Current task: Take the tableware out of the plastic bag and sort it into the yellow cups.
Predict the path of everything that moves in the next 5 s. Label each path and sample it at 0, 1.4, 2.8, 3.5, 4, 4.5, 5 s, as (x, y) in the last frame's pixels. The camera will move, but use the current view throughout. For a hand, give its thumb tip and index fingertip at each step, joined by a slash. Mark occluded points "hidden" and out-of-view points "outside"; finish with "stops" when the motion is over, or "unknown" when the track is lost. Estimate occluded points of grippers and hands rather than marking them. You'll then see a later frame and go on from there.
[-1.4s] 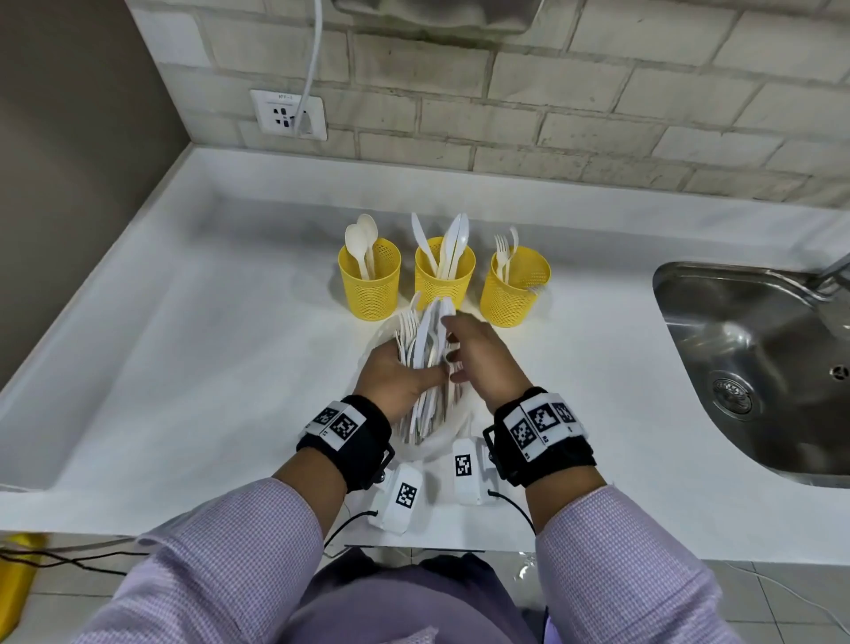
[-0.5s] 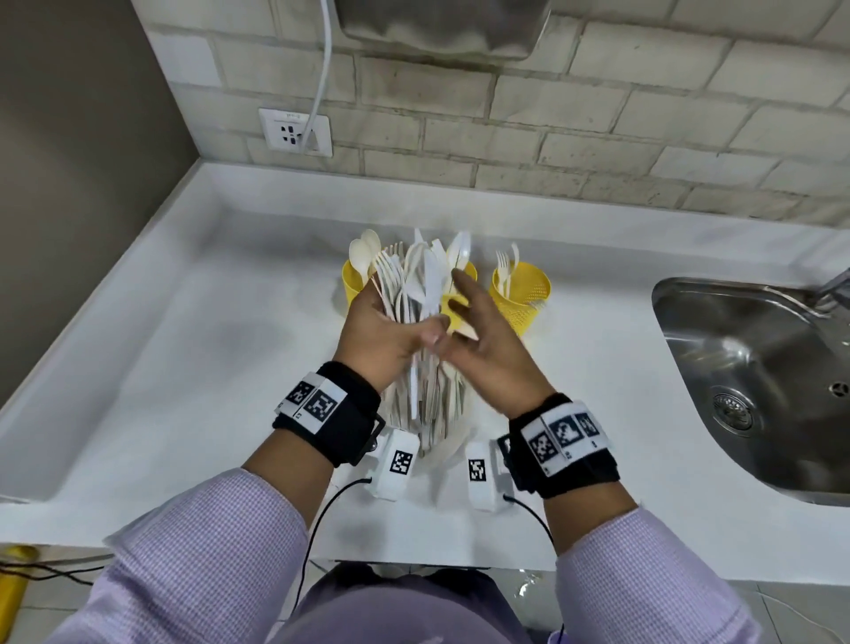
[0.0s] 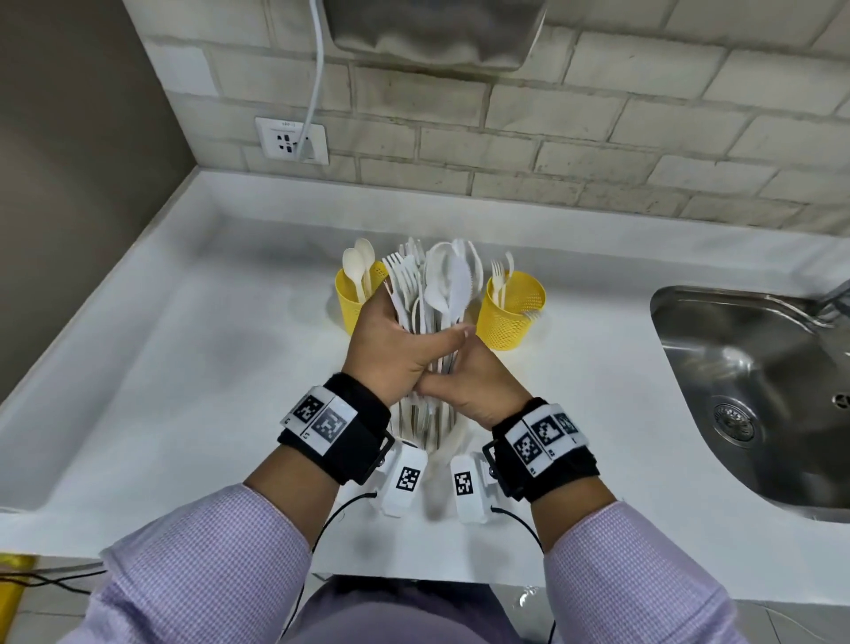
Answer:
bundle of mixed white plastic cutlery: (430, 299) (506, 308) (481, 277) (492, 274) (489, 279) (481, 278) (478, 276)
left hand: (460, 327)/(437, 282) (539, 336)/(545, 303) (501, 311)/(517, 299) (518, 319)/(537, 299) (518, 317)/(530, 298) (513, 314)/(520, 299) (505, 317)/(507, 308)
right hand: (408, 375)/(405, 337) (503, 299)/(472, 301) (537, 231)/(518, 223) (545, 203)/(545, 197) (535, 215)/(544, 204) (535, 220)/(544, 204) (547, 217)/(520, 230)

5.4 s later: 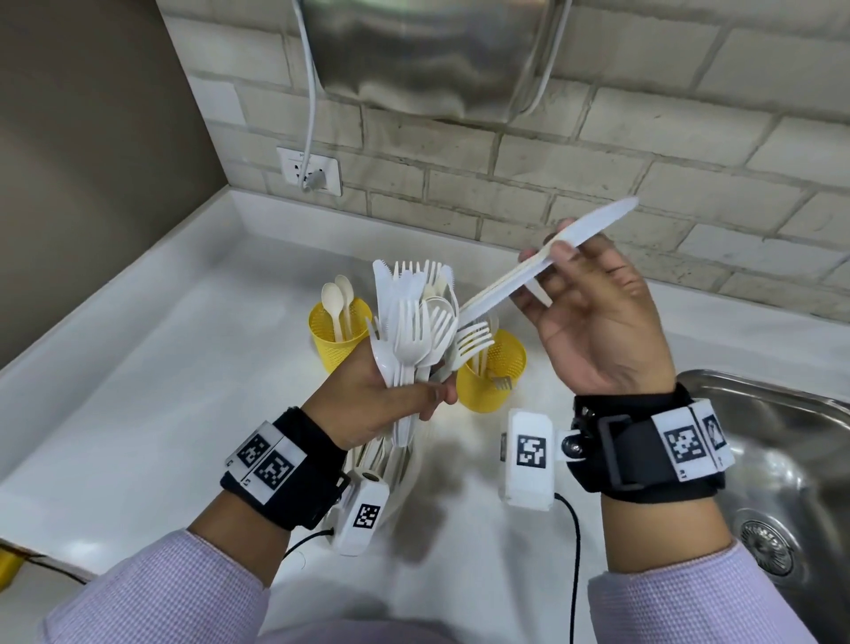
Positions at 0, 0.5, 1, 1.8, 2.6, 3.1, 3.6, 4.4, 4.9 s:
bundle of mixed white plastic cutlery: (409, 340) (415, 333) (332, 311) (364, 340) (391, 355) (400, 351) (388, 323) (399, 319) (397, 324)
bunch of white plastic knives: (545, 260) (522, 304) (430, 395) (503, 312) (457, 296) (576, 257) (481, 303) (495, 267) (574, 281)
left hand: (437, 392)/(442, 383) (442, 381)/(449, 377) (372, 356)/(373, 353) (394, 375)/(399, 354) (405, 391)/(413, 365) (412, 385)/(422, 343) (399, 353)/(381, 321) (406, 347)/(377, 310) (409, 359)/(413, 332)
right hand: (550, 254)/(558, 235) (509, 295)/(494, 288) (414, 422)/(423, 431) (455, 316)/(445, 310) (409, 314)/(409, 309) (580, 207)/(556, 218) (428, 304)/(438, 312) (451, 266)/(456, 293) (599, 222)/(591, 227)

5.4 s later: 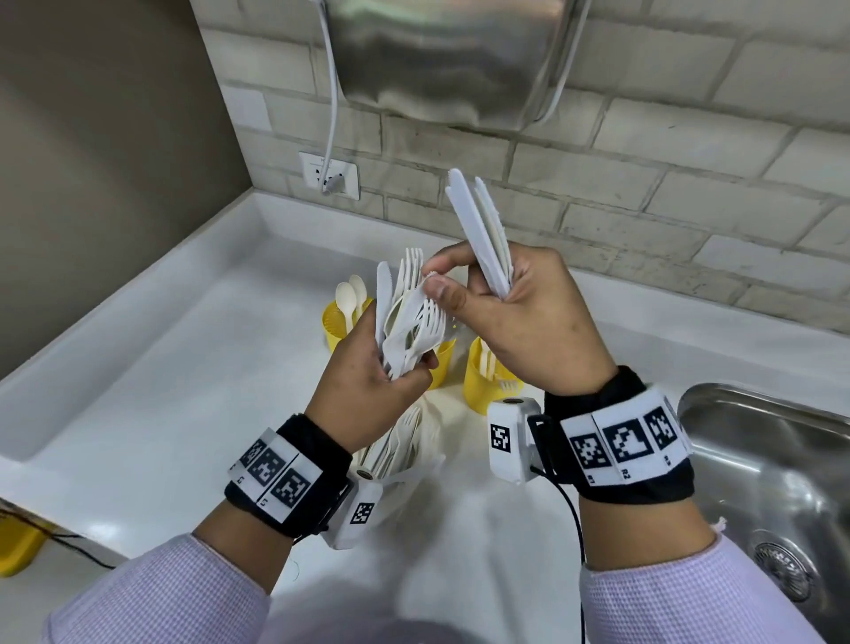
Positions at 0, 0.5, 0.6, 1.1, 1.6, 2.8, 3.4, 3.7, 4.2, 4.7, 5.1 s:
bundle of mixed white plastic cutlery: (405, 328) (414, 339) (415, 339) (415, 341) (421, 344) (416, 338) (409, 334) (408, 334) (412, 350) (416, 351) (424, 351)
bunch of white plastic knives: (487, 250) (499, 244) (502, 241) (621, 272) (534, 251) (599, 236) (661, 253) (538, 238) (490, 268) (524, 254) (593, 255)
left hand: (426, 362)/(426, 322) (429, 371)/(435, 331) (427, 372)/(435, 332) (420, 377)/(430, 356) (428, 380)/(440, 357) (431, 359)/(436, 330) (418, 364)/(431, 348) (415, 369)/(431, 366) (420, 389)/(433, 378) (422, 394)/(440, 389) (425, 393)/(440, 389)
right hand: (433, 277)/(435, 276) (443, 275)/(450, 293) (450, 267)/(452, 294) (650, 228)/(629, 224) (482, 254)/(482, 288) (519, 240)/(537, 281) (691, 195)/(666, 207) (466, 254)/(472, 258) (447, 308)/(448, 310) (459, 283)/(457, 280) (590, 198)/(571, 213)

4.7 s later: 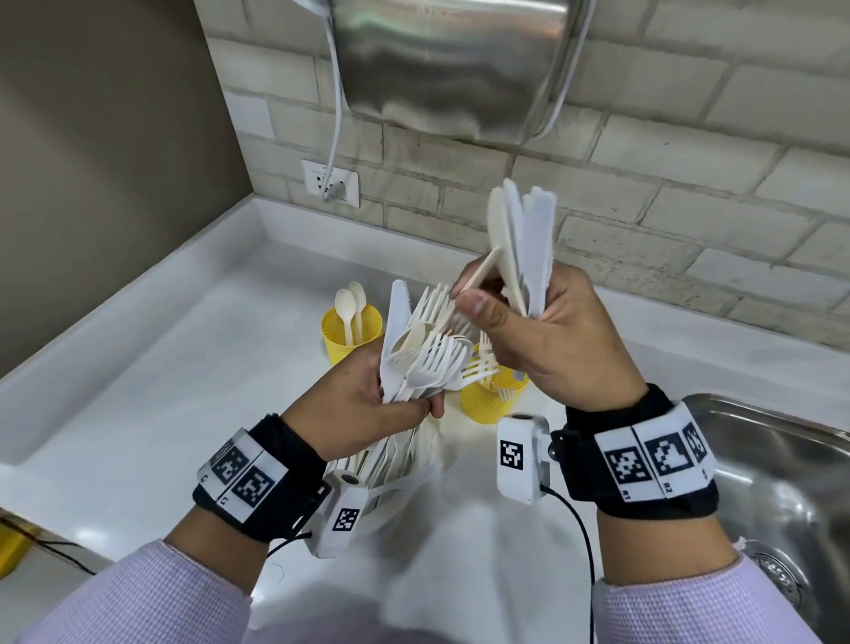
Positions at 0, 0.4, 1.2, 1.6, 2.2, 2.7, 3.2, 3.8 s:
bundle of mixed white plastic cutlery: (417, 359) (425, 359) (398, 328) (408, 326) (394, 319) (387, 319) (388, 327) (356, 312)
bunch of white plastic knives: (526, 266) (592, 268) (450, 256) (498, 233) (572, 286) (585, 293) (508, 293) (568, 325)
left hand: (422, 401)/(440, 397) (425, 400)/(441, 396) (406, 348)/(392, 307) (407, 352)/(388, 308) (419, 345)/(418, 325) (427, 342)/(437, 336) (425, 343)/(443, 337) (392, 324)/(403, 325)
right hand: (462, 293)/(460, 290) (589, 212)/(572, 227) (408, 287)/(429, 308) (466, 256)/(474, 277) (583, 246)/(578, 256) (593, 236)/(586, 282) (476, 272)/(459, 321) (559, 303)/(532, 306)

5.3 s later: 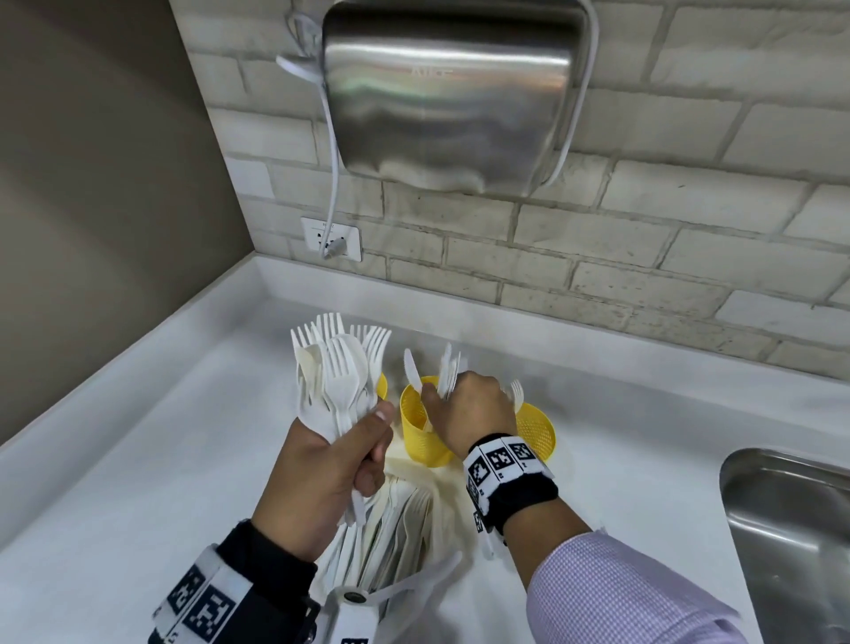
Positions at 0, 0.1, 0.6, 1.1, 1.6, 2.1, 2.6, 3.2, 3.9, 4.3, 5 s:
bundle of mixed white plastic cutlery: (337, 394) (348, 395) (377, 397) (384, 399) (382, 396) (379, 399) (397, 394) (398, 388) (386, 385) (385, 404) (346, 460)
bunch of white plastic knives: (448, 378) (439, 382) (442, 396) stops
bunch of white plastic forks: hidden hidden hidden (431, 373) (439, 376) (516, 369) (476, 386) (467, 377) (454, 372) (527, 357) (444, 389)
left hand: (387, 410)/(378, 439) (394, 414)/(381, 447) (423, 421)/(417, 446) (426, 422)/(430, 444) (423, 415)/(442, 399) (425, 418)/(428, 423) (444, 424)/(454, 410) (438, 418)/(451, 402) (431, 412)/(436, 414) (422, 433)/(411, 443) (387, 498)/(378, 489)
right hand: (428, 379)/(445, 405) (424, 383)/(442, 398) (461, 339)/(455, 356) (433, 381)/(441, 385) (459, 369)/(454, 373) (554, 339)/(542, 331) (442, 381)/(436, 389) (430, 374)/(422, 393) (448, 360)/(421, 375) (501, 351)/(497, 378) (386, 391)/(382, 411)

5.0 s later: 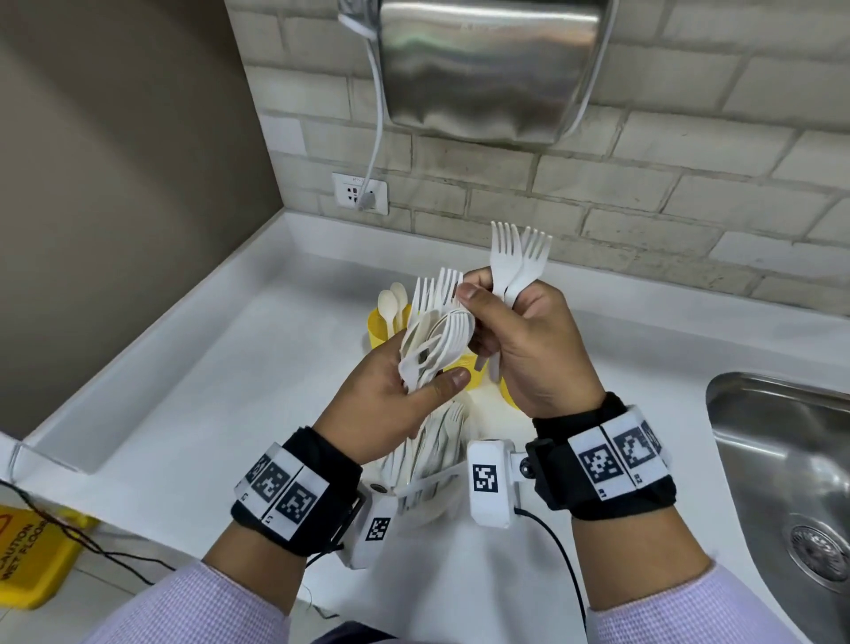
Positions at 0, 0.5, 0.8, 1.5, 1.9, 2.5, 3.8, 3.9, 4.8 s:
bundle of mixed white plastic cutlery: (432, 340) (394, 344) (377, 361) (376, 328) (393, 309) (405, 310) (380, 304) (379, 303) (371, 298)
bunch of white plastic forks: (509, 281) (471, 283) (492, 298) (443, 276) (457, 251) (474, 244) (556, 240) (586, 228) (485, 269)
left hand: (463, 368)/(459, 358) (408, 365)/(404, 326) (392, 383)/(384, 357) (386, 347)/(377, 320) (397, 330)/(394, 306) (408, 332)/(407, 313) (409, 312)/(398, 338) (404, 310)/(392, 336) (396, 299)/(385, 335)
right hand: (463, 286)/(461, 300) (439, 277)/(424, 291) (490, 271)/(473, 273) (412, 273)/(400, 283) (422, 256)/(416, 256) (432, 239)/(424, 253) (552, 212)/(536, 216) (581, 198)/(559, 205) (448, 259)/(439, 276)

